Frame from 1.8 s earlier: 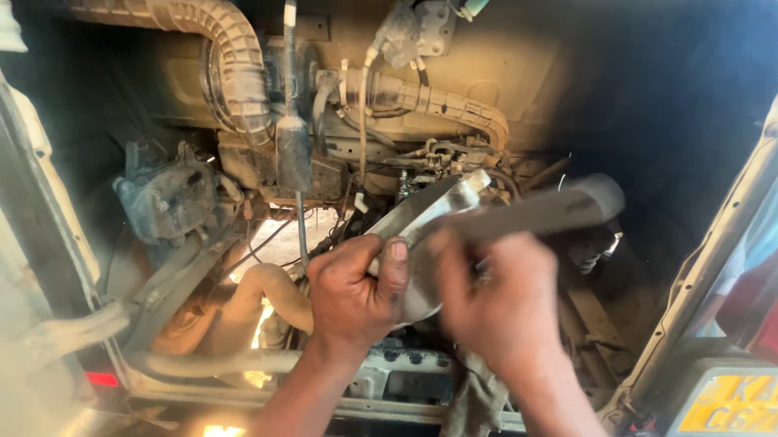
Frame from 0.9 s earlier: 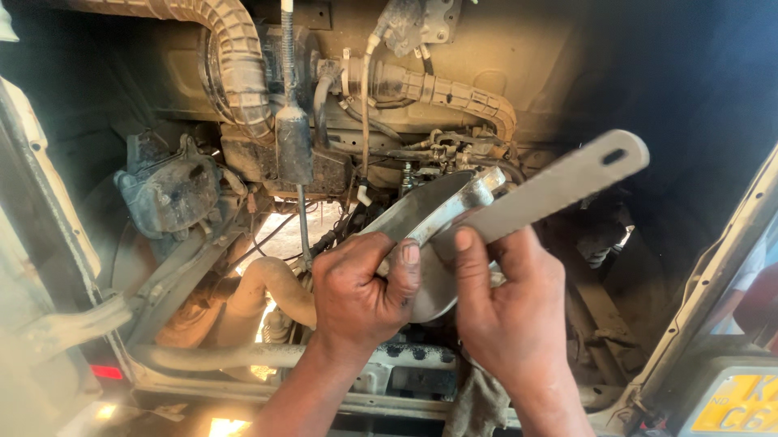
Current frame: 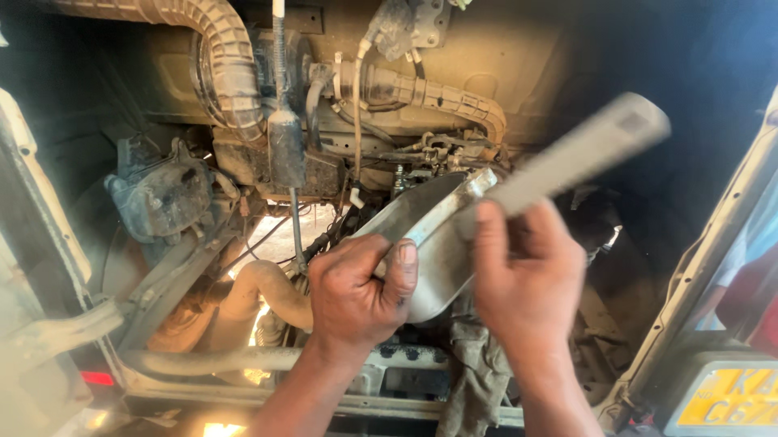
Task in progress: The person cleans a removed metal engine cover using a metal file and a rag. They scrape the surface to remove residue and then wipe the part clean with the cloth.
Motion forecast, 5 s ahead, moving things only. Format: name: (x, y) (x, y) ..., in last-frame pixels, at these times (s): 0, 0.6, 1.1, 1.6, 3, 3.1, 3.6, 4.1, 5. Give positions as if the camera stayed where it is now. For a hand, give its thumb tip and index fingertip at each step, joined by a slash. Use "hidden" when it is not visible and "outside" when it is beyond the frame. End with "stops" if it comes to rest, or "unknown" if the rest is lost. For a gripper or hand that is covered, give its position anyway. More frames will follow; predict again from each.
silver metal engine cover: (425, 246) (428, 248) (411, 244) (420, 255) (430, 251) (435, 251) (436, 243) (446, 241) (445, 245)
flat serrated steel blade (file): (565, 164) (638, 296) (649, 274) (662, 248) (699, 292) (660, 274) (585, 241) (600, 267) (573, 247)
dirty grey-brown rag: (477, 370) (532, 333) (441, 275) (539, 287) (491, 352) stops
left hand: (414, 244)/(388, 279) (386, 237)/(384, 263) (382, 246)/(377, 266) (359, 269)/(365, 268) (477, 310)/(410, 294) (468, 301)/(410, 284) (474, 295)/(406, 272) (473, 292)/(403, 274) (480, 300)/(411, 275)
right hand: (483, 215)/(484, 216) (566, 302)/(569, 291) (476, 233)/(491, 225) (575, 283)/(561, 264) (655, 299)/(609, 269) (594, 268)/(568, 240) (517, 255)/(511, 256) (519, 270)/(514, 265) (516, 262)/(509, 262)

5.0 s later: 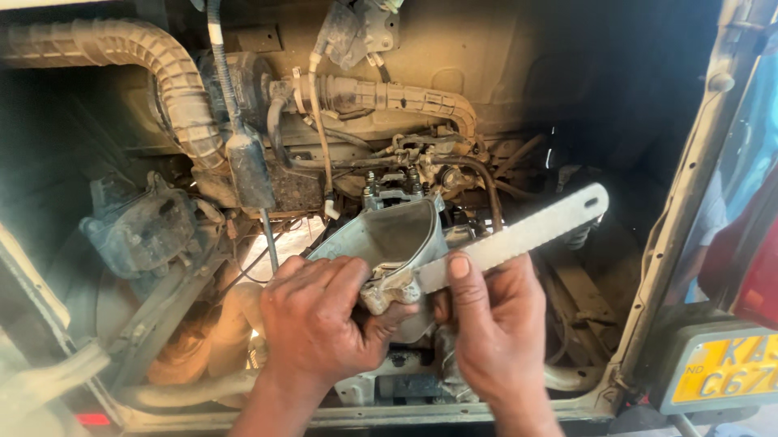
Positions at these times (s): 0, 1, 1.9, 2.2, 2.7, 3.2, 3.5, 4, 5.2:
silver metal engine cover: (387, 252) (387, 251) (390, 251) (386, 252) (380, 252) (387, 265) (392, 282) (392, 266) (382, 268)
flat serrated steel blade (file): (514, 239) (537, 226) (513, 198) (494, 206) (488, 203) (477, 191) (462, 190) (482, 175) (494, 177)
left hand: (423, 305)/(359, 287) (422, 302)/(362, 283) (401, 284)/(358, 261) (410, 286)/(357, 264) (404, 280)/(355, 262) (401, 277)/(357, 244) (402, 267)/(359, 241) (401, 265)/(351, 232) (398, 269)/(352, 241)
right hand: (460, 261)/(456, 261) (468, 251)/(471, 250) (447, 225)/(446, 225) (453, 226)/(445, 227) (432, 230)/(430, 238) (432, 227)/(431, 232) (432, 214)/(430, 219) (436, 202)/(434, 207) (419, 221)/(430, 220)

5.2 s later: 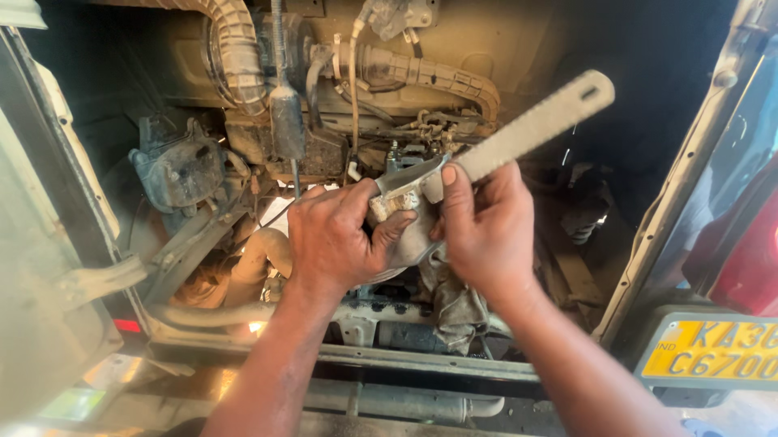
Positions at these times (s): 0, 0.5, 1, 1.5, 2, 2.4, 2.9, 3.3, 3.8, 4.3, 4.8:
flat serrated steel blade (file): (520, 136) (517, 137) (523, 141) (520, 144) (538, 103) (582, 132) (584, 154) (512, 146) (526, 128) (489, 120) (581, 83)
left hand: (419, 212)/(378, 187) (421, 215)/(381, 193) (422, 214)/(382, 191) (418, 213)/(386, 193) (428, 215)/(392, 188) (426, 217)/(390, 191) (424, 213)/(388, 188) (427, 214)/(388, 189) (431, 214)/(397, 188) (432, 216)/(393, 187) (432, 221)/(388, 201)
right hand: (445, 171)/(454, 173) (454, 169)/(459, 174) (457, 170)/(459, 177) (459, 168)/(460, 175) (462, 175)/(476, 147) (470, 173)/(489, 159) (450, 180)/(452, 181) (452, 181)/(460, 177) (470, 179)/(469, 167) (450, 193)/(446, 176) (488, 163)/(481, 157)

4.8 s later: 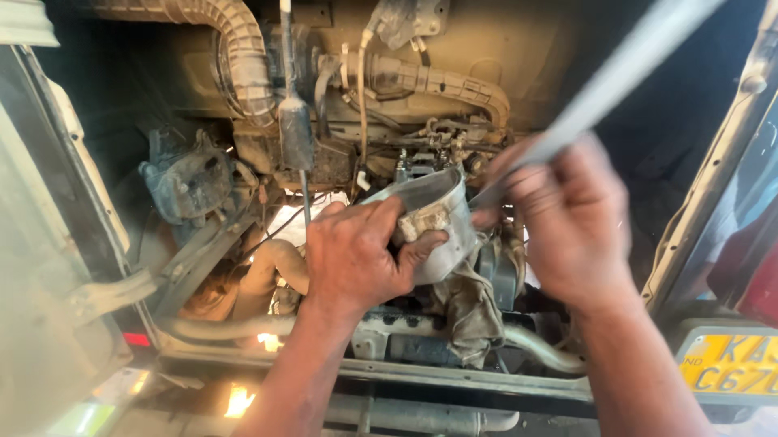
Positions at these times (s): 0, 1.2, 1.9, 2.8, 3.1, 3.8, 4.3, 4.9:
silver metal engine cover: (423, 225) (405, 211) stops
flat serrated steel blade (file): (596, 100) (613, 212) (551, 183) (521, 184) (551, 181) (551, 188) (560, 216) (560, 246)
left hand: (445, 237)/(399, 217) (436, 238)/(453, 176) (431, 239)/(455, 180) (431, 235)/(453, 176) (439, 234)/(450, 175) (430, 236)/(451, 181) (423, 235)/(450, 178) (436, 237)/(455, 177)
right hand: (502, 179)/(494, 174) (537, 206)/(538, 191) (502, 197)/(479, 214) (485, 203)/(470, 211) (503, 199)/(492, 202) (489, 204)/(485, 207) (479, 210)/(488, 209) (489, 217)/(492, 218)

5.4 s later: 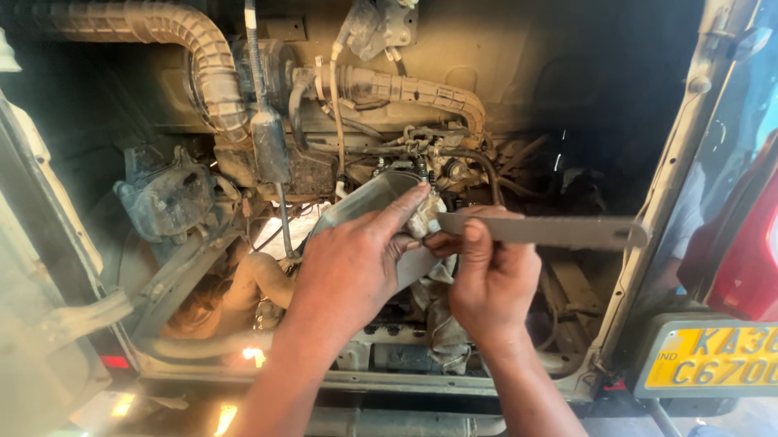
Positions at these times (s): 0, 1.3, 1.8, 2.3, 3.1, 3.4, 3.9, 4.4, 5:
flat serrated steel blade (file): (541, 231) (562, 205) (529, 225) (556, 232) (581, 254) (571, 256) (605, 265) (574, 196) (617, 215)
left hand: (396, 244)/(426, 181) (405, 242)/(422, 181) (406, 241)/(423, 181) (409, 240)/(419, 179) (410, 240)/(423, 181) (411, 241)/(421, 181) (407, 243)/(419, 184) (415, 246)/(429, 186) (417, 246)/(427, 185)
right hand: (474, 222)/(467, 217) (473, 215)/(462, 221) (449, 219)/(447, 228) (490, 224)/(476, 226) (491, 224)/(483, 224) (485, 219)/(477, 221) (492, 225)/(483, 220) (514, 208)/(541, 162) (573, 215)/(566, 211)

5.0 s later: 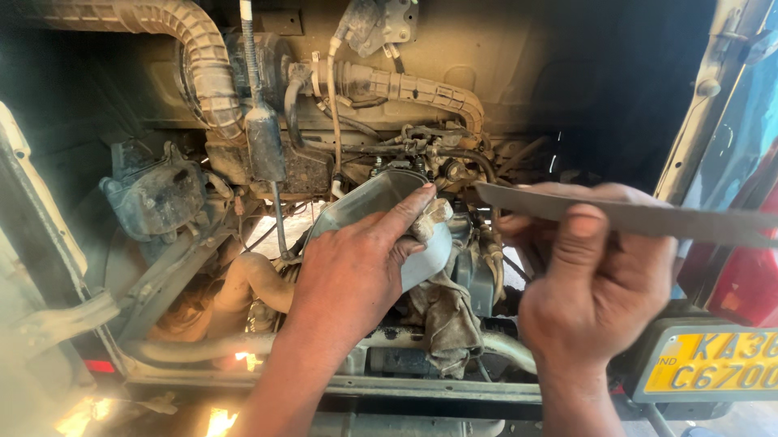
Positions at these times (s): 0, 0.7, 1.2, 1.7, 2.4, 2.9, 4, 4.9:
flat serrated steel blade (file): (632, 218) (642, 250) (531, 231) (633, 253) (541, 213) (648, 221) (668, 211) (554, 253)
left hand: (419, 246)/(430, 183) (412, 236)/(419, 175) (405, 239)/(422, 179) (414, 243)/(425, 178) (406, 244)/(435, 182) (405, 254)/(433, 187) (437, 285)/(463, 220) (400, 265)/(447, 215)
right hand: (587, 218)/(578, 213) (576, 247)/(565, 239) (497, 231)/(484, 237) (519, 243)/(510, 233) (502, 227)/(504, 234) (583, 206)/(567, 210) (626, 204)/(617, 195) (556, 251)/(540, 225)

